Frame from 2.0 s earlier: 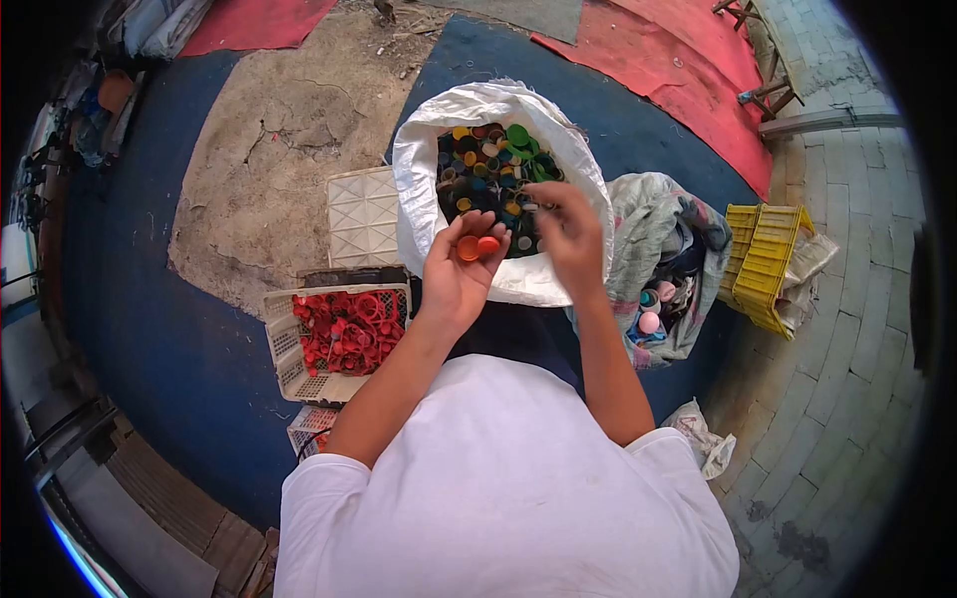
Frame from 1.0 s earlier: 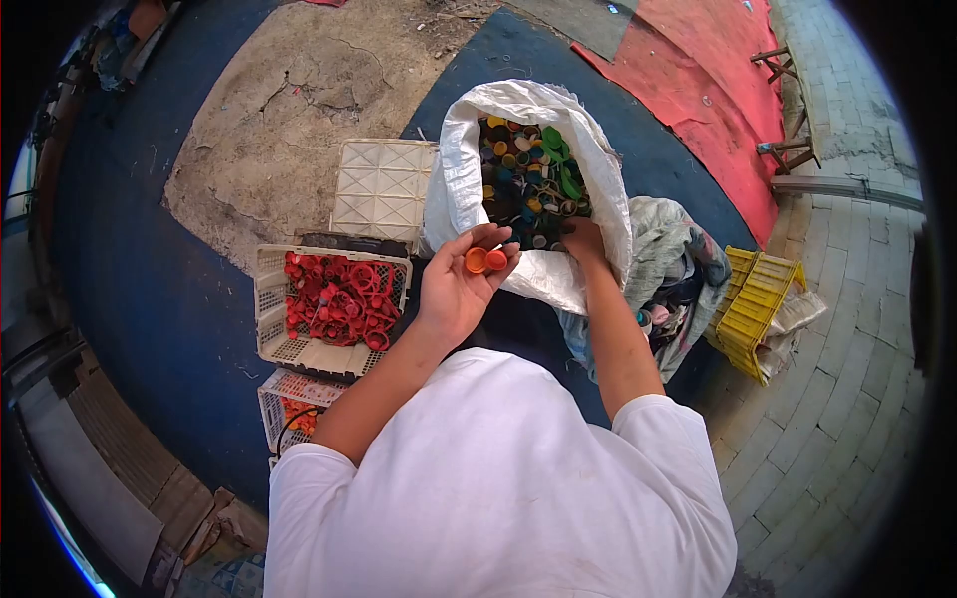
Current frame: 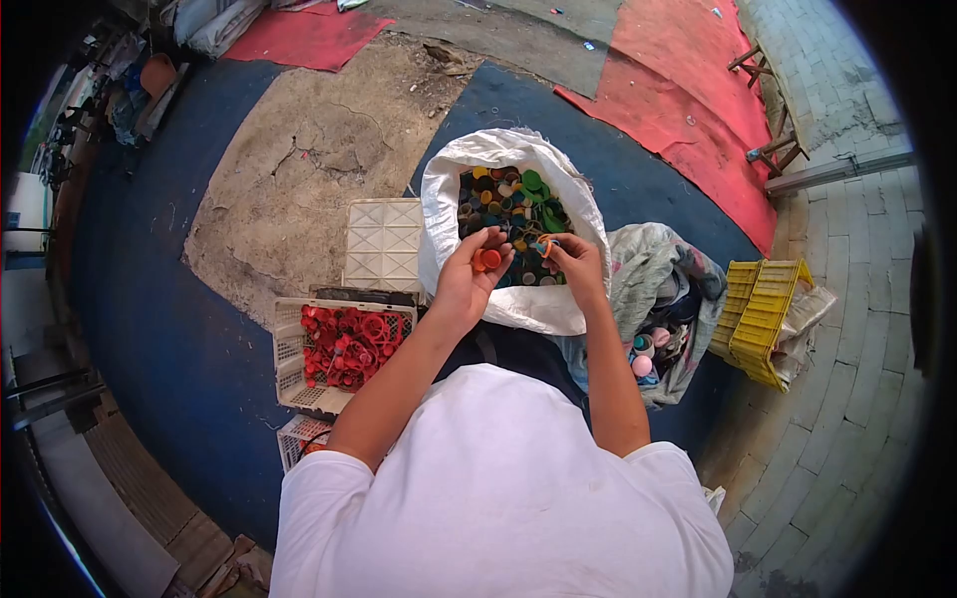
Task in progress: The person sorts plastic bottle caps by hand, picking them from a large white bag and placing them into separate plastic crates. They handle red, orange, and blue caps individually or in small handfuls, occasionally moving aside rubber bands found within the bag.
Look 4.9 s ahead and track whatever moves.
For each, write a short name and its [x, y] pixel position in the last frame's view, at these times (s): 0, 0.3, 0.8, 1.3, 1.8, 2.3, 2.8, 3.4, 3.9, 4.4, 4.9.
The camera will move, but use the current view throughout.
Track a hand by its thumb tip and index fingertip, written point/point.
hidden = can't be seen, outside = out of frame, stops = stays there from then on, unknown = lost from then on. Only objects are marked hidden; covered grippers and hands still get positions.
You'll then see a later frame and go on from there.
handful of orange bottle caps: [486, 260] [531, 262] [536, 262] [528, 267] [521, 272] [527, 278] [520, 278] [506, 274] [490, 260] [493, 258] [483, 256]
orange plastic ring: [546, 247] [541, 238] [536, 242] [526, 245] [516, 253] [516, 259] [513, 261] [494, 266] [489, 257] stops
left hand: [481, 233]/[493, 232] [522, 229]/[540, 230] [520, 227]/[543, 227] [513, 235]/[531, 228] [512, 245]/[523, 237] [522, 257]/[528, 246] [519, 260]/[528, 249] [481, 257]/[509, 246] [504, 261]/[503, 242] [509, 257]/[508, 243] [469, 244]/[495, 246]
right hand: [549, 245]/[545, 241] [546, 244]/[541, 236] [553, 251]/[544, 239] [545, 259]/[542, 247] [531, 258]/[531, 267] [549, 252]/[553, 266] [554, 263]/[565, 278] [542, 265]/[541, 252] [516, 265]/[522, 242] [503, 185]/[504, 175] [490, 164]/[489, 151]

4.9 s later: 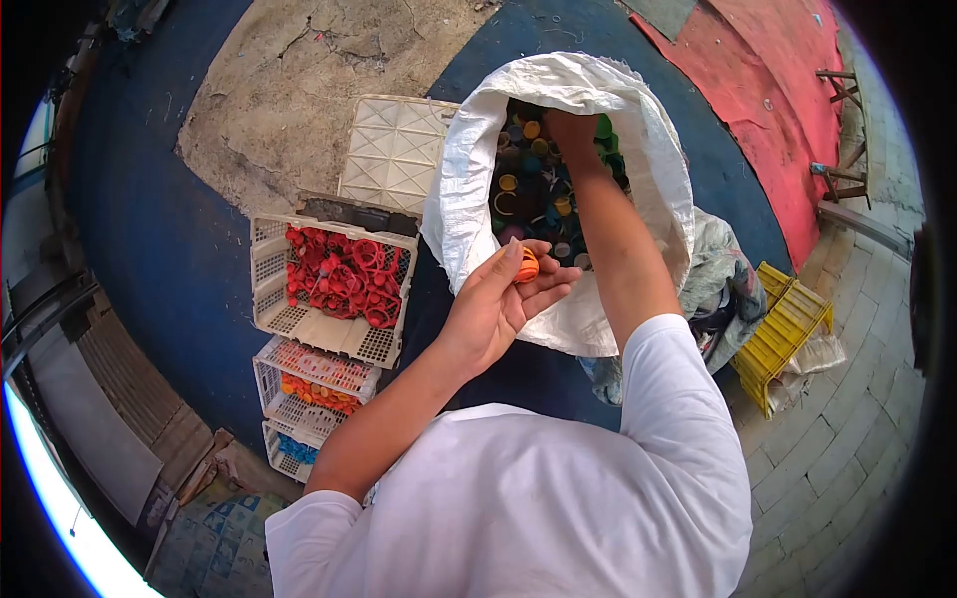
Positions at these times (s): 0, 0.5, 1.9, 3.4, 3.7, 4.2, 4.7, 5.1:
handful of orange bottle caps: [523, 266] [525, 266] [553, 259] [532, 267] [520, 243] [551, 269] [549, 278] [518, 297]
orange plastic ring: [526, 263] [527, 263] hidden [531, 260] [518, 237] [545, 265] hidden hidden
orange bottle cap: hidden hidden hidden hidden [583, 154] [590, 312] [542, 305] [513, 301]
left hand: [506, 241]/[545, 251] [507, 239]/[545, 250] [541, 226]/[563, 231] [509, 236]/[555, 241] [493, 217]/[537, 216] [523, 233]/[570, 241] [523, 255]/[572, 265] [501, 256]/[547, 254]
right hand: [551, 91]/[553, 73] [549, 99]/[553, 80] [573, 286]/[597, 251] [571, 104]/[572, 90] [587, 163]/[588, 159] [575, 326]/[610, 285] [548, 352]/[536, 310] [536, 372]/[536, 335]

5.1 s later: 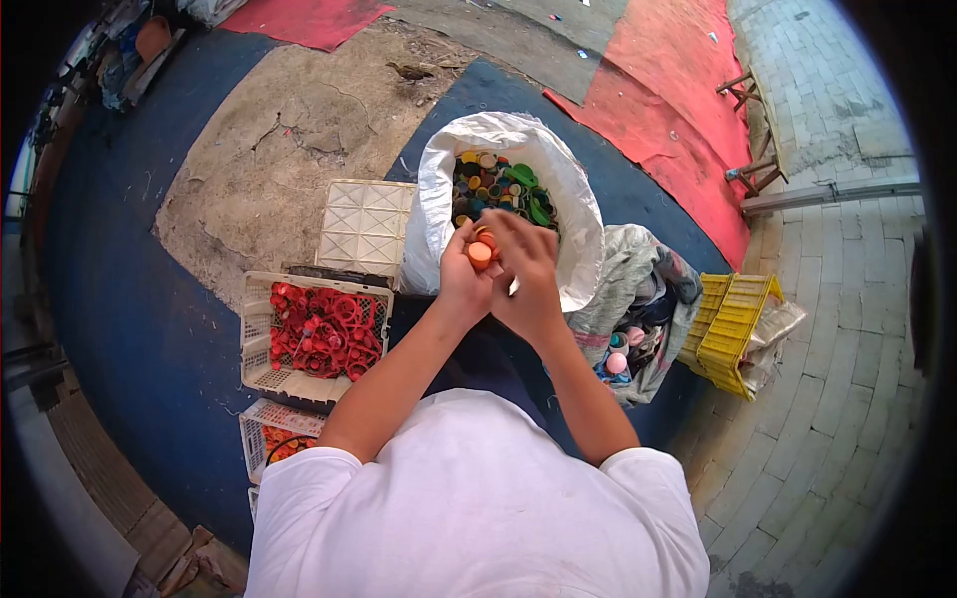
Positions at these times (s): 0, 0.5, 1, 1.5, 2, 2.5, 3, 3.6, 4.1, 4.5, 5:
handful of orange bottle caps: [481, 250] [482, 262] [458, 325] [421, 447] [369, 513] [344, 525] hidden hidden hidden hidden hidden
orange bottle cap: [478, 253] [459, 262] [438, 331] [411, 466] [367, 525] [340, 528] hidden hidden hidden hidden hidden
left hand: [466, 223]/[494, 215] [428, 224]/[460, 195] [411, 315]/[420, 296] [385, 467]/[383, 456] [349, 530]/[344, 522] [332, 533]/[327, 521] [329, 518]/[331, 502] [298, 534]/[296, 525] [285, 520]/[286, 508] [356, 441]/[372, 409] [467, 295]/[513, 265]
right hand: [503, 265]/[494, 213] [534, 226]/[498, 198] [486, 281]/[456, 258] [413, 426]/[385, 412] [349, 502]/[338, 493] [330, 517]/[328, 505] [327, 506]/[331, 493] [297, 517]/[297, 508] [313, 528]/[300, 516] [370, 449]/[369, 406] [585, 247]/[565, 233]

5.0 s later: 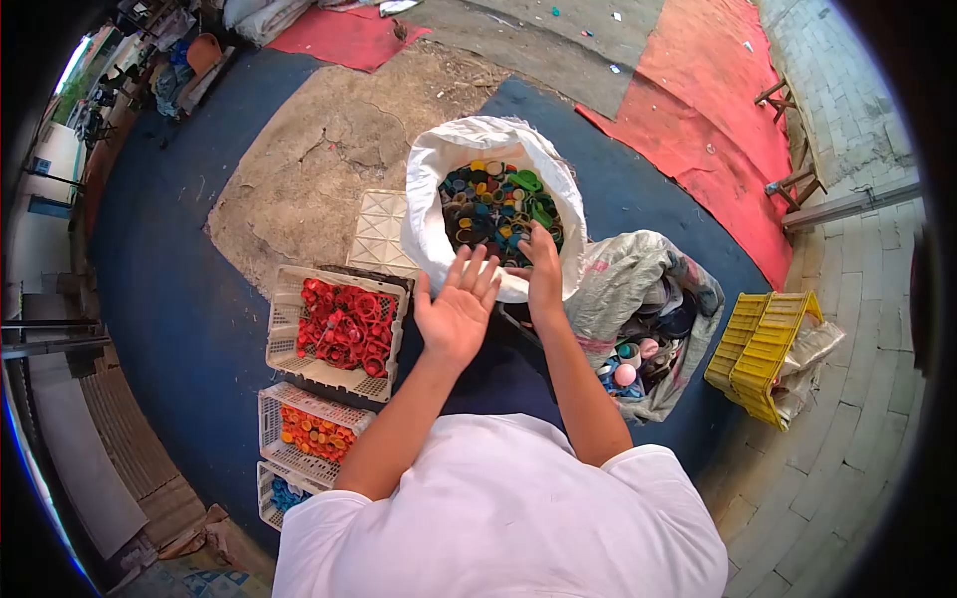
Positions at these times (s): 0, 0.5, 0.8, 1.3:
left hand: [422, 271]/[470, 248] [444, 235]/[464, 231] [454, 239]/[472, 236] [446, 241]/[466, 242]
right hand: [541, 230]/[534, 222] [530, 237]/[530, 231] [514, 246]/[514, 228] [517, 247]/[531, 232]

